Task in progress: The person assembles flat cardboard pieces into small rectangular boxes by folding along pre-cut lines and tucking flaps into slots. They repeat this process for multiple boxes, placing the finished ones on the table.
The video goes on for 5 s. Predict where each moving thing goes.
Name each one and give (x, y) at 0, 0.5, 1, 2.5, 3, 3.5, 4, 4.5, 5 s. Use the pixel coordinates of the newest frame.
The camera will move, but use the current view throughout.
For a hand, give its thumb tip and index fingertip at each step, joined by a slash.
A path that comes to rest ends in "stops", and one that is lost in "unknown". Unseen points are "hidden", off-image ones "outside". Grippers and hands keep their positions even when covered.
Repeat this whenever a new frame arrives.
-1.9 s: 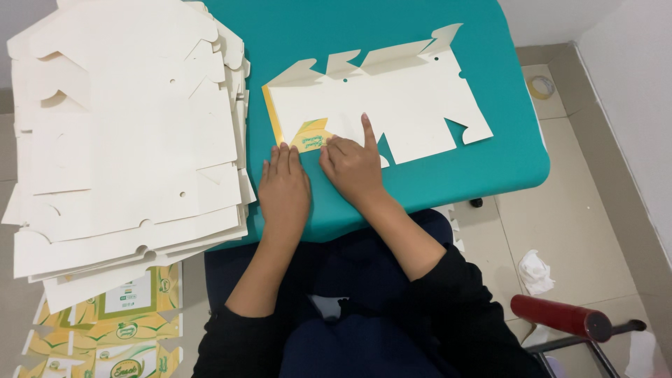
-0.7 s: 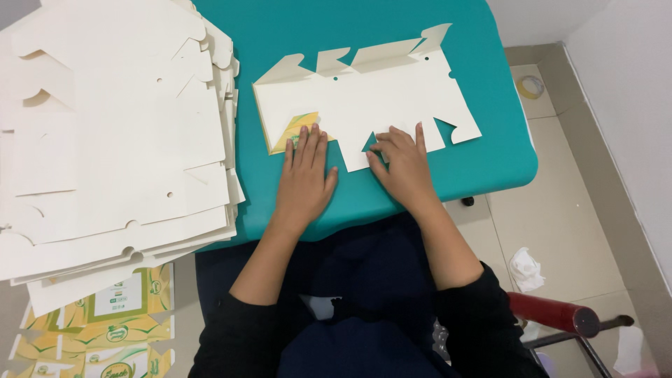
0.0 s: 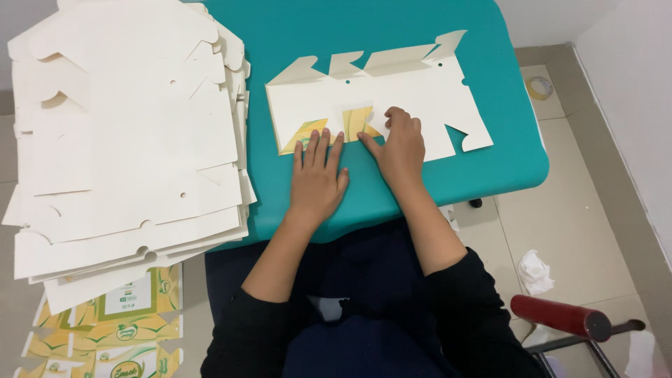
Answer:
yellow and white cardboard snack box: (376, 105) (375, 104) (375, 106) (363, 96) stops
left hand: (345, 168)/(342, 135) (355, 161)/(350, 137) (372, 159)/(359, 130) (389, 164)/(373, 136) stops
right hand: (360, 137)/(387, 115) (365, 142)/(363, 134) (419, 149)/(426, 130) (403, 136)/(407, 131) (421, 129)/(423, 141) (474, 152)/(472, 147) (484, 146)/(480, 127) (480, 157)/(466, 138) (450, 130)/(470, 121)

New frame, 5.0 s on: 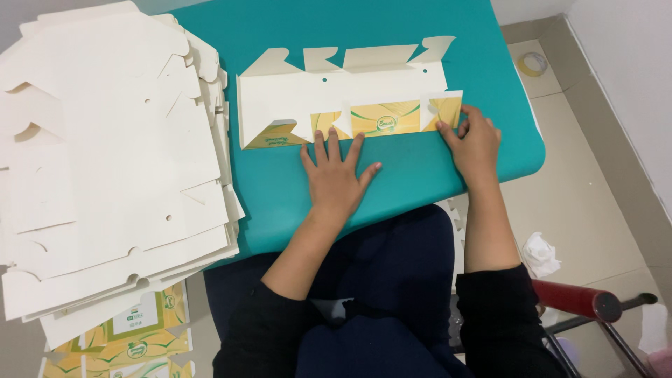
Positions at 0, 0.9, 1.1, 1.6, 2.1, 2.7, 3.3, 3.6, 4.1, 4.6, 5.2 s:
yellow and white cardboard snack box: (346, 96) (333, 72) (324, 60) (320, 55) (324, 48) (322, 49) stops
left hand: (380, 165)/(360, 134) (375, 140)/(345, 110) (354, 104)/(322, 76) (355, 80)/(353, 72) (351, 69)/(353, 68) (345, 71)/(349, 72) (346, 71)/(348, 72) (347, 72)/(349, 72) (345, 70)/(349, 72) (347, 70)/(351, 67) (313, 81)/(309, 59)
right hand: (439, 123)/(460, 112) (428, 100)/(422, 98) (407, 81)/(410, 72) (404, 64)/(405, 60) (404, 71)/(397, 62) (408, 58)/(403, 51) (406, 60)/(401, 52) (407, 58)/(401, 54) (407, 58)/(401, 54) (395, 62)/(389, 54) (397, 63)/(386, 53)

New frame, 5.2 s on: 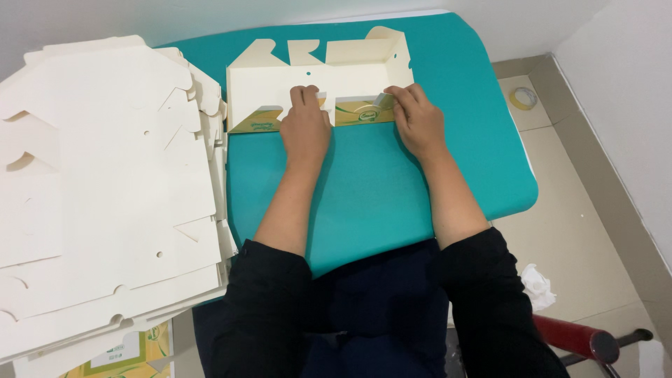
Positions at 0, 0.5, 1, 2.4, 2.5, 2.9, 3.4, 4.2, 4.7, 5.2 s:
yellow and white cardboard snack box: (321, 81) (325, 72) (335, 64) (322, 71) (325, 73) (340, 71) (333, 72) (358, 86) (351, 96) (357, 84)
left hand: (314, 113)/(311, 93) (322, 99)/(329, 98) (348, 104)/(360, 102) (317, 93)/(319, 85) (316, 91)/(317, 83) (342, 95)/(348, 88) (344, 99)/(351, 94) (327, 102)/(326, 109) (316, 99)/(326, 99) (315, 85)/(311, 78)
right hand: (397, 100)/(387, 91) (392, 96)/(382, 86) (382, 107)/(377, 103) (397, 96)/(391, 92) (399, 95)/(393, 91) (383, 105)/(378, 103) (378, 107)/(373, 108) (434, 88)/(425, 72) (390, 104)/(375, 91) (384, 101)/(382, 95)

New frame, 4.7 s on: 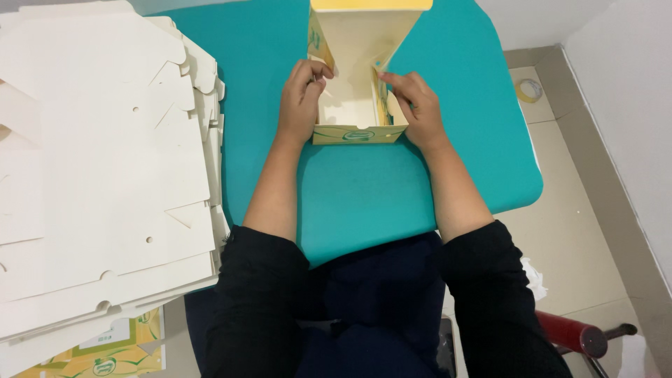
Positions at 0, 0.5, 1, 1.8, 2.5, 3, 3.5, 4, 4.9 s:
yellow and white cardboard snack box: (357, 79) (363, 65) (373, 53) (374, 58) (370, 58) (369, 57) (367, 58) (369, 58) (360, 89)
left hand: (319, 80)/(330, 80) (320, 64)/(316, 56) (363, 90)/(363, 76) (351, 91)/(357, 87) (354, 91)/(357, 90) (349, 91)/(352, 91) (342, 88)/(345, 88) (340, 85)/(346, 85) (259, 56)/(268, 41)
right hand: (397, 89)/(382, 74) (392, 86)/(389, 78) (381, 93)/(378, 84) (386, 93)/(384, 82) (378, 96)/(368, 87) (374, 99)/(362, 82) (372, 101)/(359, 84) (372, 102)/(359, 85) (397, 95)/(398, 110)

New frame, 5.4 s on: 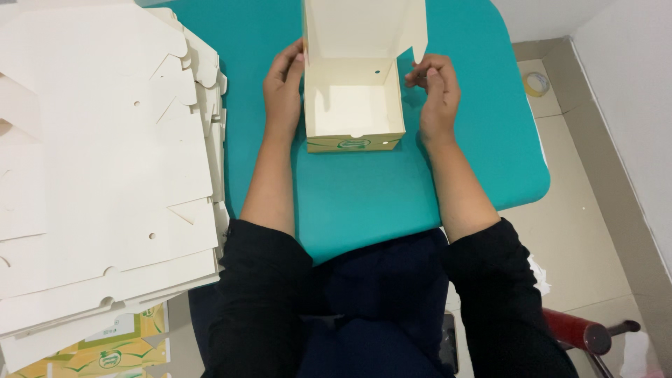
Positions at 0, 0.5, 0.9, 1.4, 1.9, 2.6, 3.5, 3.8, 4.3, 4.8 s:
yellow and white cardboard snack box: (357, 78) (368, 75) (368, 78) (363, 78) (363, 80) (359, 72) (364, 66) (383, 68) stops
left hand: (301, 59)/(302, 41) (326, 58)/(312, 26) (310, 56)/(307, 28) (311, 58)/(306, 29) (299, 64)/(311, 30) (302, 60)/(303, 30) (309, 83)/(305, 29) (328, 83)/(319, 41) (346, 104)/(323, 40) (338, 86)/(336, 50)
right hand: (433, 70)/(418, 74) (422, 40)/(431, 63) (420, 53)/(430, 77) (416, 65)/(417, 77) (414, 71)/(414, 78) (393, 64)/(395, 35) (389, 81)/(403, 34) (408, 85)/(397, 68) (385, 95)/(388, 71) (390, 90)/(394, 71)

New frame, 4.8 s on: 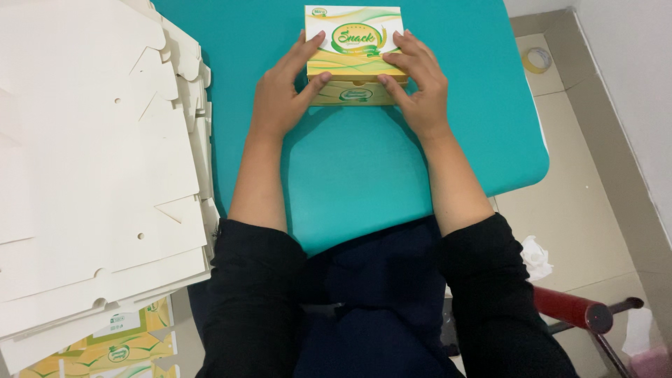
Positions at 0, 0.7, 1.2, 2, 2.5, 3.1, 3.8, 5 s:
yellow and white cardboard snack box: (355, 55) (367, 53) outside outside outside stops
flat die-cut cardboard box blank: (75, 128) (75, 128) (75, 128) (75, 128) (75, 128) (75, 128) (307, 49) (355, 113)
left hand: (326, 73)/(321, 35) (320, 64)/(285, 15) (424, 28)/outside outside (457, 163)/(455, 136) (247, 145)/(223, 109) (214, 202)/(161, 168) (375, 192)/(370, 163)
right hand: (381, 76)/(385, 55) (399, 66)/(413, 29) (470, 3)/outside outside (514, 27)/outside (329, 154)/(324, 111) (397, 137)/(376, 128) (373, 199)/(372, 165)

